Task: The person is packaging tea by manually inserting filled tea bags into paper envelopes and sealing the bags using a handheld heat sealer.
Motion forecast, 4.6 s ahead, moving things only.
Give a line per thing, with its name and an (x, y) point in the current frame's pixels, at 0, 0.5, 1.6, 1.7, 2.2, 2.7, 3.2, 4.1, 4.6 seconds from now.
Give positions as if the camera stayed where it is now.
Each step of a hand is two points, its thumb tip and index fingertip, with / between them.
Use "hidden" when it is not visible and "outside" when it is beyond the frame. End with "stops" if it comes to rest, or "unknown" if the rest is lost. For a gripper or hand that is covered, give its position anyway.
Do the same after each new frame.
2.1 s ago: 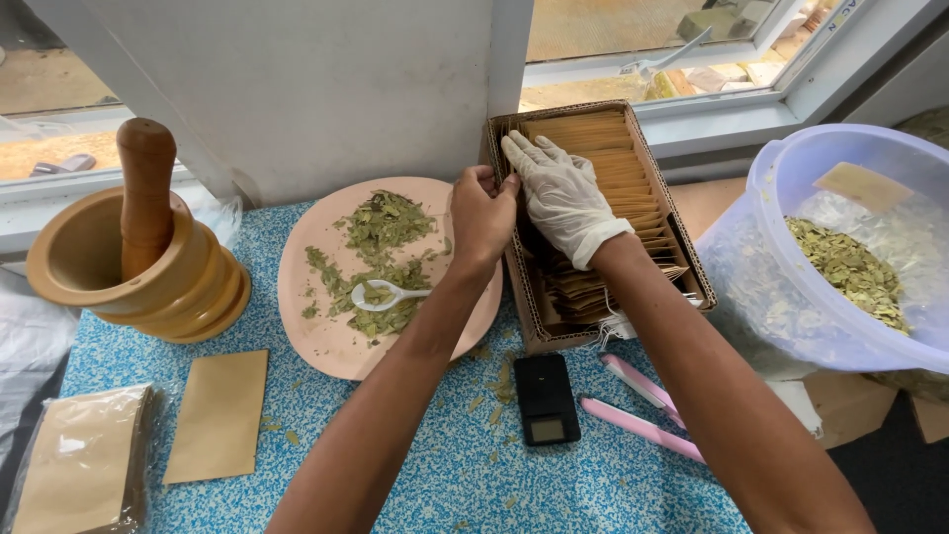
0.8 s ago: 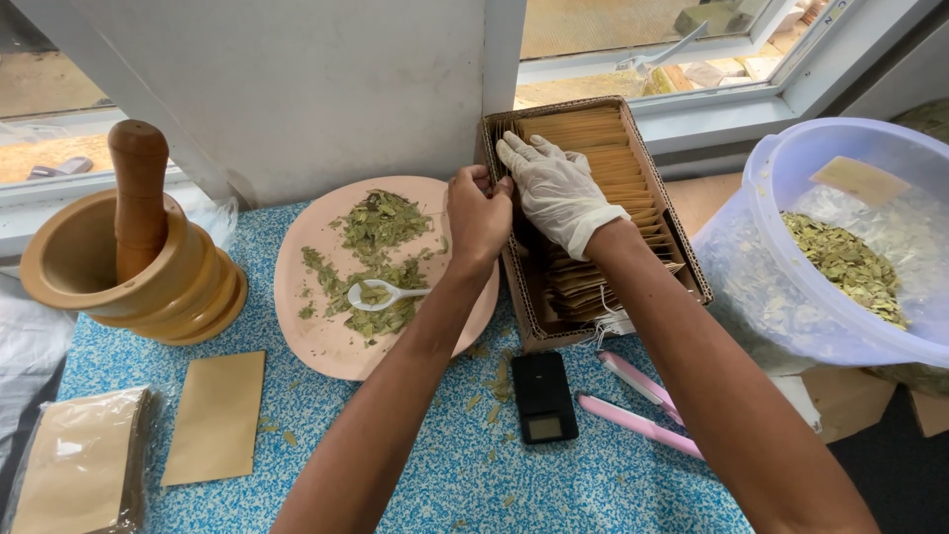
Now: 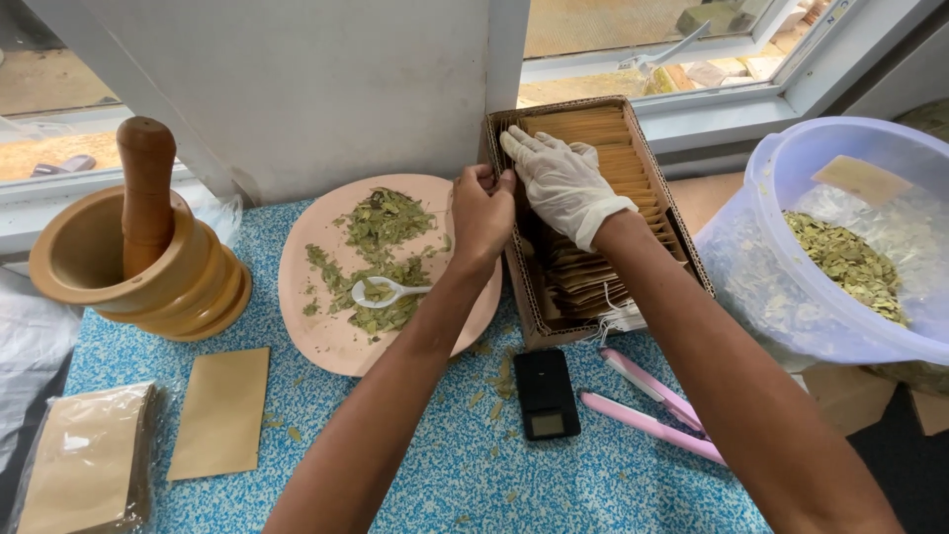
white filled tea bag: hidden hidden hidden hidden hidden (635, 310) (661, 297) (392, 399) (415, 435)
left hand: (507, 173)/(489, 168) (474, 206)/(471, 180) (610, 306)/(616, 307) (624, 310)/(625, 306) (600, 302)/(615, 302) (598, 292)/(618, 293) (636, 296)/(636, 293) (361, 376)/(364, 388) (388, 405)/(386, 415)
right hand: (519, 168)/(501, 136) (502, 199)/(486, 164) (653, 303)/(653, 293) (656, 305)/(654, 294) (664, 313)/(648, 302) (649, 311)/(644, 300) (666, 283)/(663, 275) (374, 372)/(369, 354) (391, 409)/(388, 398)

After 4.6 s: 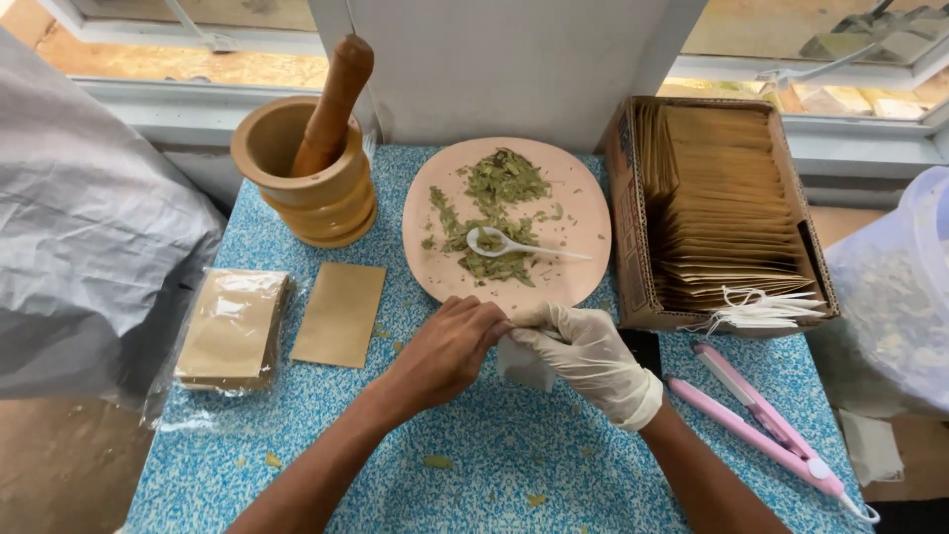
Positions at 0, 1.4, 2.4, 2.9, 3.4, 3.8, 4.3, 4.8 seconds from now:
white filled tea bag: (523, 360) (525, 334) (533, 333) (541, 330) (529, 330) (532, 338) (527, 338) (534, 333)
left hand: (507, 327)/(498, 339) (508, 323)/(507, 332) (511, 325)/(513, 324) (512, 337)/(499, 344) (526, 333)/(522, 307) (519, 325)/(524, 322) (508, 313)/(518, 320) (506, 324)/(522, 323)
right hand: (506, 333)/(504, 323) (526, 304)/(528, 291) (539, 303)/(542, 288) (542, 298)/(543, 292) (515, 313)/(518, 304) (530, 308)/(529, 299) (527, 310)/(529, 303) (534, 304)/(539, 295)

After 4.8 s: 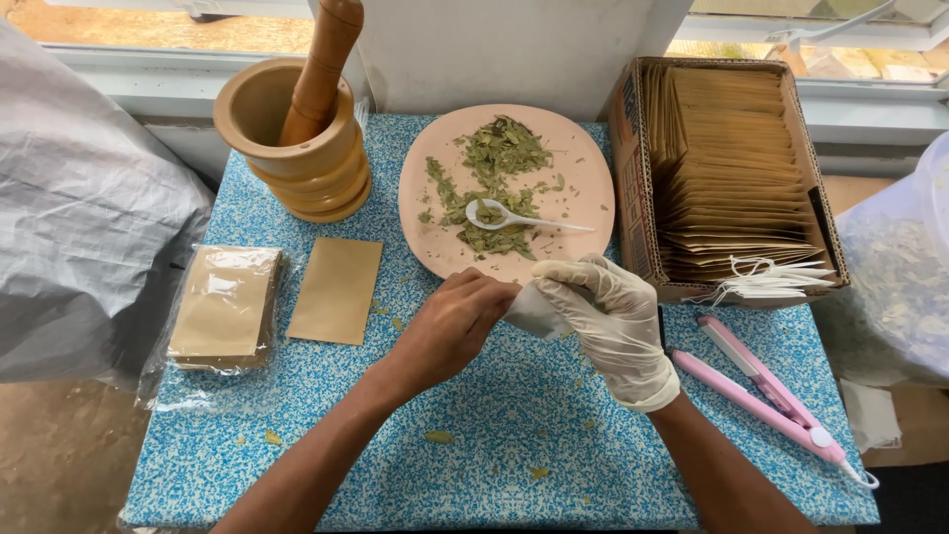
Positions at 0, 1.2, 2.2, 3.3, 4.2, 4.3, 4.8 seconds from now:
white filled tea bag: (534, 311) (533, 324) (524, 328) (530, 330) (526, 288) stops
pink handheld heat sealer: (767, 400) (767, 400) (767, 400) (767, 400) (743, 382) (743, 380) (741, 390)
left hand: (505, 302)/(522, 302) (528, 312)/(532, 312) (518, 308)/(527, 311) (518, 315)/(527, 316) (503, 296)/(513, 276) stops
right hand: (534, 282)/(539, 272) (522, 289)/(524, 286) (517, 295)/(524, 278) (520, 293)/(525, 281) (716, 407)/(759, 339) (709, 409)/(754, 342) (716, 406)/(752, 347)

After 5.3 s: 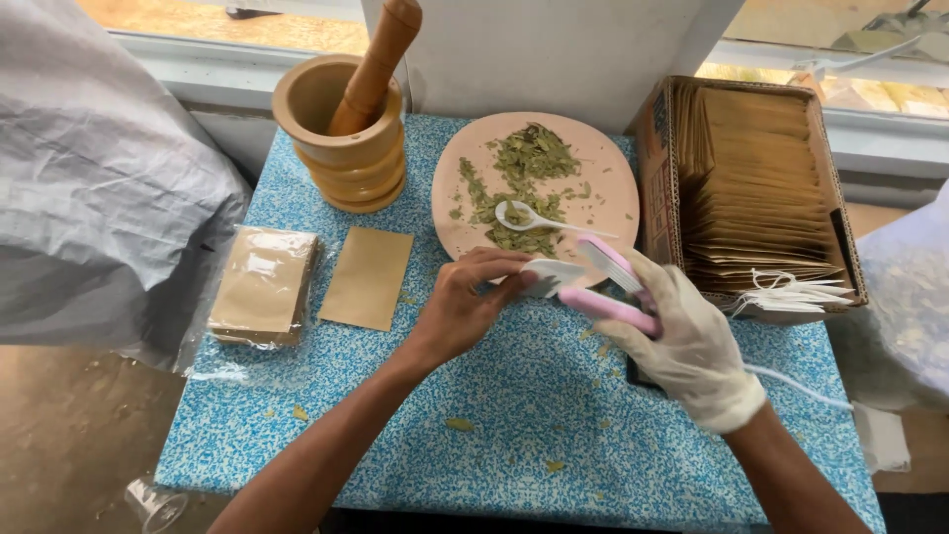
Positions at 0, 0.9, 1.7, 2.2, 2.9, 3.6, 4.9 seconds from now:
white filled tea bag: (550, 277) (551, 292) (561, 290) (562, 291) (562, 291) (559, 294) (552, 307)
pink handheld heat sealer: (630, 298) (617, 288) (614, 296) stops
left hand: (528, 283)/(536, 265) (531, 300)/(540, 286) (533, 301)/(546, 291) (530, 301)/(544, 290) (532, 300)/(543, 292) stops
right hand: (598, 326)/(628, 249) (561, 310)/(591, 257) (573, 315)/(597, 275) (571, 313)/(595, 276) (572, 311)/(597, 276) (571, 310)/(595, 278) (574, 310)/(595, 285)

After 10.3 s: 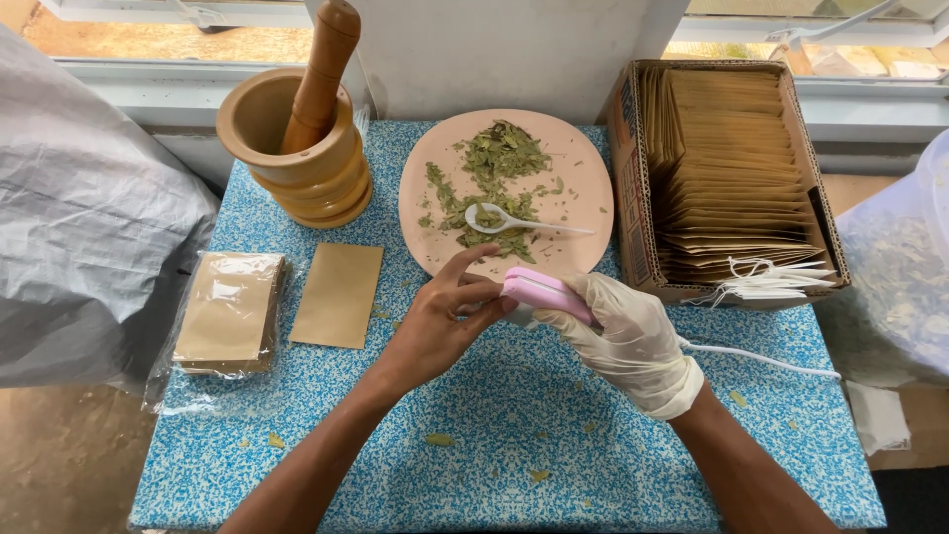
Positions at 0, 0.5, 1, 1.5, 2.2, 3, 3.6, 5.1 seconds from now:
left hand: (511, 301)/(517, 295) (514, 301)/(522, 305) (516, 300)/(526, 303) (516, 303)/(517, 318) (516, 303)/(517, 314) (516, 302)/(517, 315) (512, 306)/(522, 302) (510, 311)/(513, 299)

